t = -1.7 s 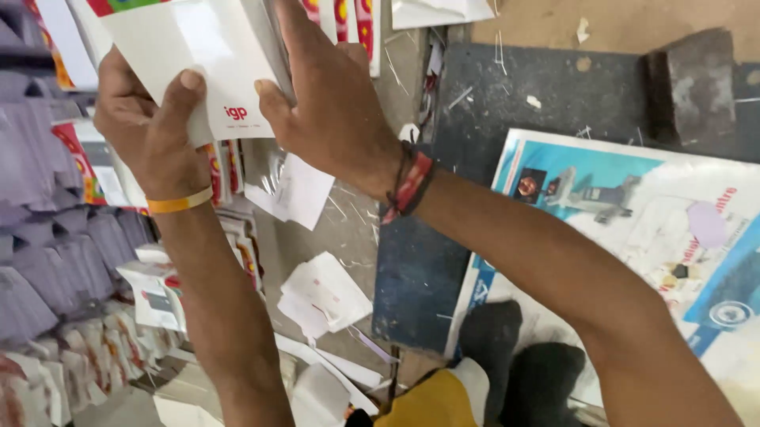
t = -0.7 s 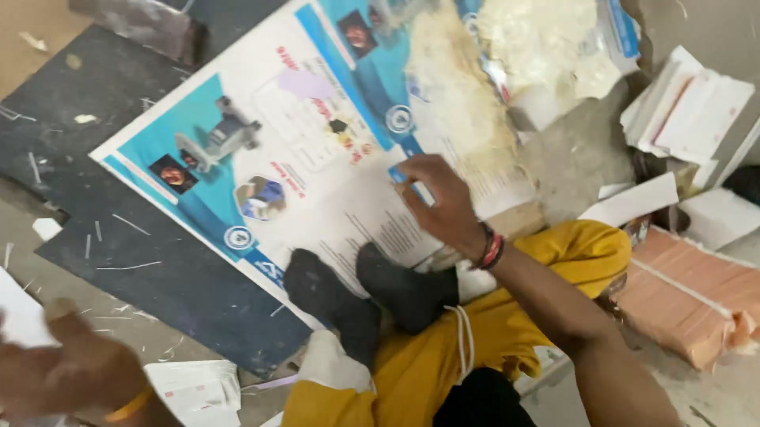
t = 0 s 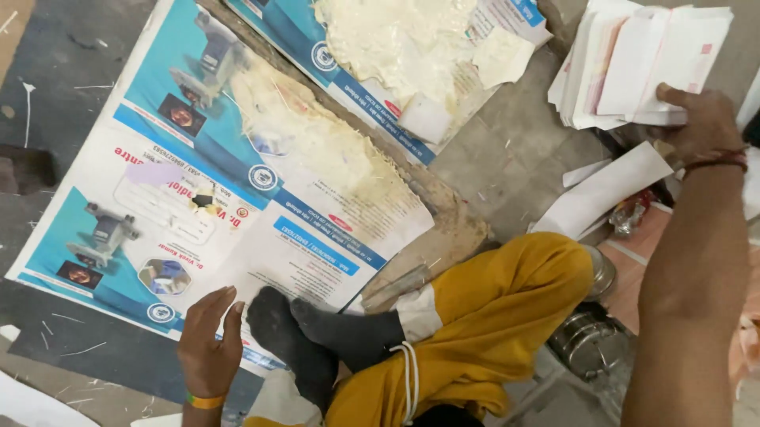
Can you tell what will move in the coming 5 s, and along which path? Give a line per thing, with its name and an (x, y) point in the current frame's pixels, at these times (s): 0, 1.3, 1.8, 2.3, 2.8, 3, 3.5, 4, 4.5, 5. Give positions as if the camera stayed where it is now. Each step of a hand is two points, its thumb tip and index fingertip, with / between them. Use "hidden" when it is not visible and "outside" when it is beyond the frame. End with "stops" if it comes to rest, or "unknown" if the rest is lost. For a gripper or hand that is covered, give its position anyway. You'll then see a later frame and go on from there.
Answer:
stack of printed envelope blanks: (594, 65) (450, 74) (460, 75) (394, 204) outside outside outside outside outside (166, 425)
pile of white and pink envelope blanks: (671, 65) (536, 72) (531, 83) (563, 153) (497, 232) stops
pink rubber band: hidden (501, 75) (477, 75) (452, 227) outside outside (307, 269) hidden hidden hidden
left hand: (238, 303)/(230, 289) (465, 103)/(420, 57) (436, 108)/(428, 58) (345, 285)/(332, 201) outside outside outside outside outside outside
right hand: (665, 86)/(669, 84) (526, 93)/(528, 82) (524, 106)/(539, 95) (587, 177)/(603, 174) outside outside (296, 308)/(302, 306) (451, 228)/(426, 201) outside outside/(123, 402)

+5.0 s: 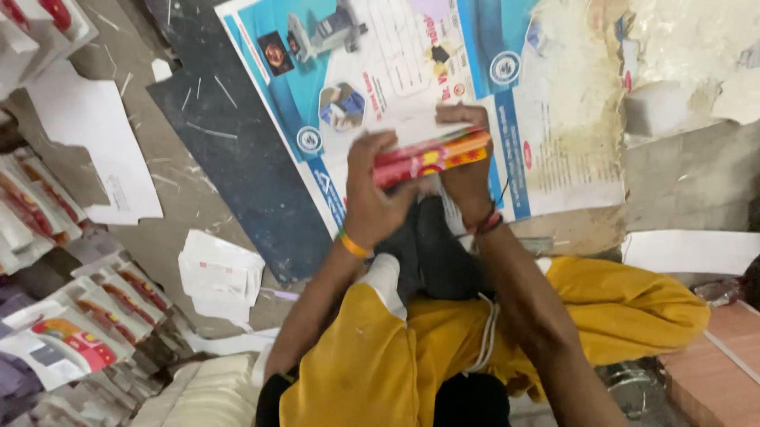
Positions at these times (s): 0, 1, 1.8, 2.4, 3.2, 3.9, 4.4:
stack of printed envelope blanks: (427, 154) (386, 116) (373, 156) (359, 130) (360, 149) (381, 151) (372, 182)
left hand: (415, 176)/(384, 131) (435, 188)/(424, 110) (428, 164)/(420, 86) (459, 204)/(435, 128) (457, 217)/(439, 154) (341, 153)/(340, 134) (375, 219)/(377, 209)
right hand: (423, 143)/(444, 111) (433, 131)/(439, 107) (411, 90)/(423, 26) outside (315, 68)/(342, 43) (442, 155)/(449, 148) (432, 146)/(412, 144)

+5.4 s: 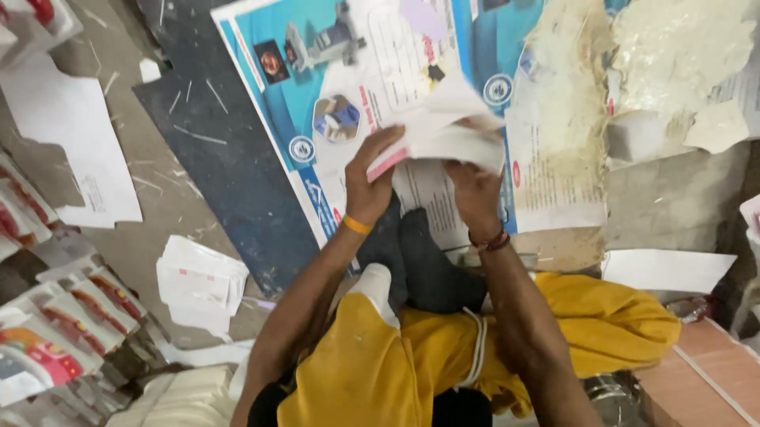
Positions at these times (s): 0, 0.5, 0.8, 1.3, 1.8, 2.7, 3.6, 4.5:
stack of printed envelope blanks: (439, 136) (418, 150) (388, 139) (415, 169) (370, 149) (428, 166) (424, 141) (430, 124)
left hand: (395, 153)/(399, 122) (382, 163)/(384, 133) (362, 145)/(359, 128) (386, 170)/(394, 148) (340, 177)/(343, 160) (401, 192)/(417, 174) (453, 211)/(479, 152) (455, 196)/(475, 141)
right hand: (448, 153)/(459, 130) (463, 163)/(469, 135) (421, 186)/(415, 178) (435, 166)/(459, 135) (435, 154)/(435, 132) (438, 186)/(443, 173) (489, 158)/(494, 168) (503, 146)/(519, 159)

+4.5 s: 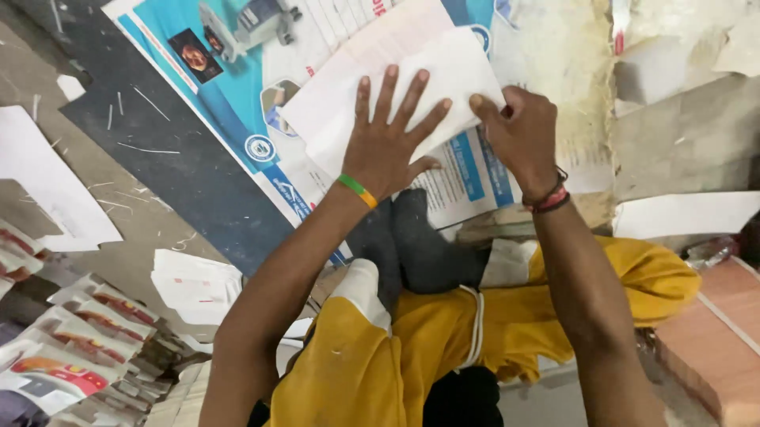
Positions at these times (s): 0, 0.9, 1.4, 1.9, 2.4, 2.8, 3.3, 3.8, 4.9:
stack of printed envelope blanks: (392, 89) (418, 87) (424, 85) (401, 95) (382, 92) (394, 94) (387, 92) (391, 101) (387, 104)
white glue sponge: (651, 69) (651, 69) (651, 69) (745, 23) (650, 91) (477, 105) (545, 93) (414, 141) (438, 116)
left hand: (439, 166)/(450, 100) (426, 171)/(460, 66) (427, 175)/(467, 67) (463, 162)/(473, 93) (455, 166)/(453, 88) (423, 167)/(391, 84) (409, 169)/(371, 76) (414, 171)/(366, 86) (420, 167)/(363, 82)
right hand: (483, 102)/(506, 114) (473, 82)/(476, 91) (478, 107)/(493, 106) (720, 35)/outside (643, 104)/(666, 74) (479, 113)/(510, 70) (537, 100)/(585, 61) (427, 162)/(444, 122) (443, 132)/(464, 94)

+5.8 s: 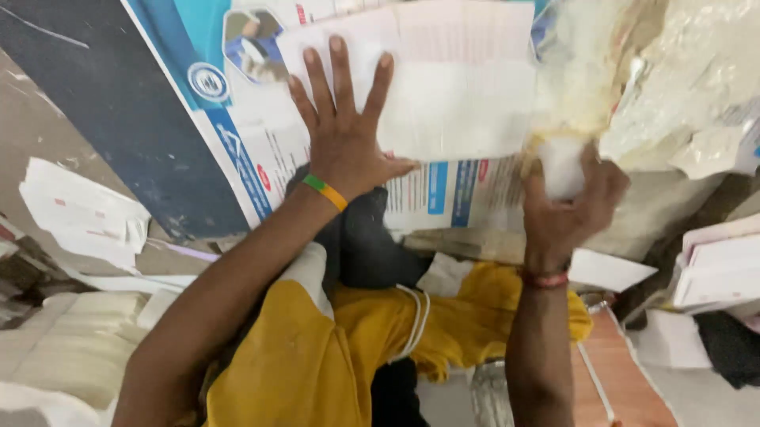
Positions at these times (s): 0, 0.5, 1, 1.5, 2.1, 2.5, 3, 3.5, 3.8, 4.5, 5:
stack of printed envelope blanks: (413, 83) (413, 79) (428, 76) (437, 86) (435, 67) (461, 90) (454, 109) (472, 136) (472, 136) (472, 136) (521, 126)
small batch of white envelope blanks: hidden hidden hidden hidden hidden hidden hidden (371, 89) (300, 123) (72, 81) (78, 62)
white glue sponge: (560, 164) (588, 132) (514, 139) (460, 159) (570, 104) (670, 132) stops
left hand: (417, 165)/(384, 58) (409, 169)/(387, 57) (413, 171)/(394, 54) (411, 170)/(396, 63) (416, 163)/(396, 44) (409, 39)/outside (386, 101)/(384, 63) (315, 84)/(338, 54) (216, 133)/(228, 93) (66, 95)/outside (438, 143)/(464, 123)
right hand: (538, 165)/(584, 149) (546, 126)/(600, 101) (492, 137)/(537, 126) (453, 172)/(500, 157) (539, 111)/(606, 86) (575, 156)/(603, 152) (341, 177)/(357, 148) (390, 171)/(415, 187) (357, 147)/(378, 137) (448, 198)/(455, 203) (496, 166)/(502, 159)

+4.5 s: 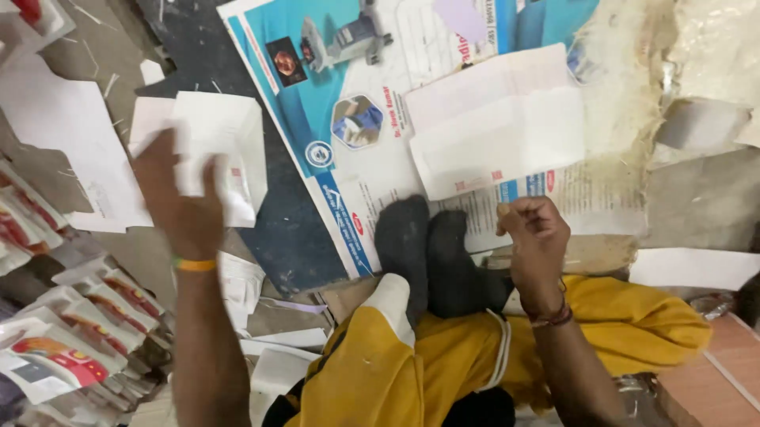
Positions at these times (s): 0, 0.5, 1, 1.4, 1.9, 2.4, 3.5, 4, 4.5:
stack of printed envelope blanks: (496, 122) (547, 120) (576, 221) (507, 161) (471, 160) (455, 156) (446, 157) (448, 156) (468, 160)
left hand: (213, 157)/(176, 132) (482, 164)/(501, 142) (454, 185)/(481, 152) (409, 143)/(414, 107) (389, 166)/(386, 150) (408, 108)/(424, 75) (409, 158)/(410, 141) (396, 157)/(410, 142) (409, 153)/(403, 141)
right hand: (498, 205)/(505, 208) (538, 175)/(543, 169) (571, 177)/(584, 167) (500, 135)/(528, 142) (458, 174)/(478, 160) (495, 190)/(487, 183) (496, 187)/(503, 172) (505, 175)/(514, 166) (506, 169)/(510, 157)

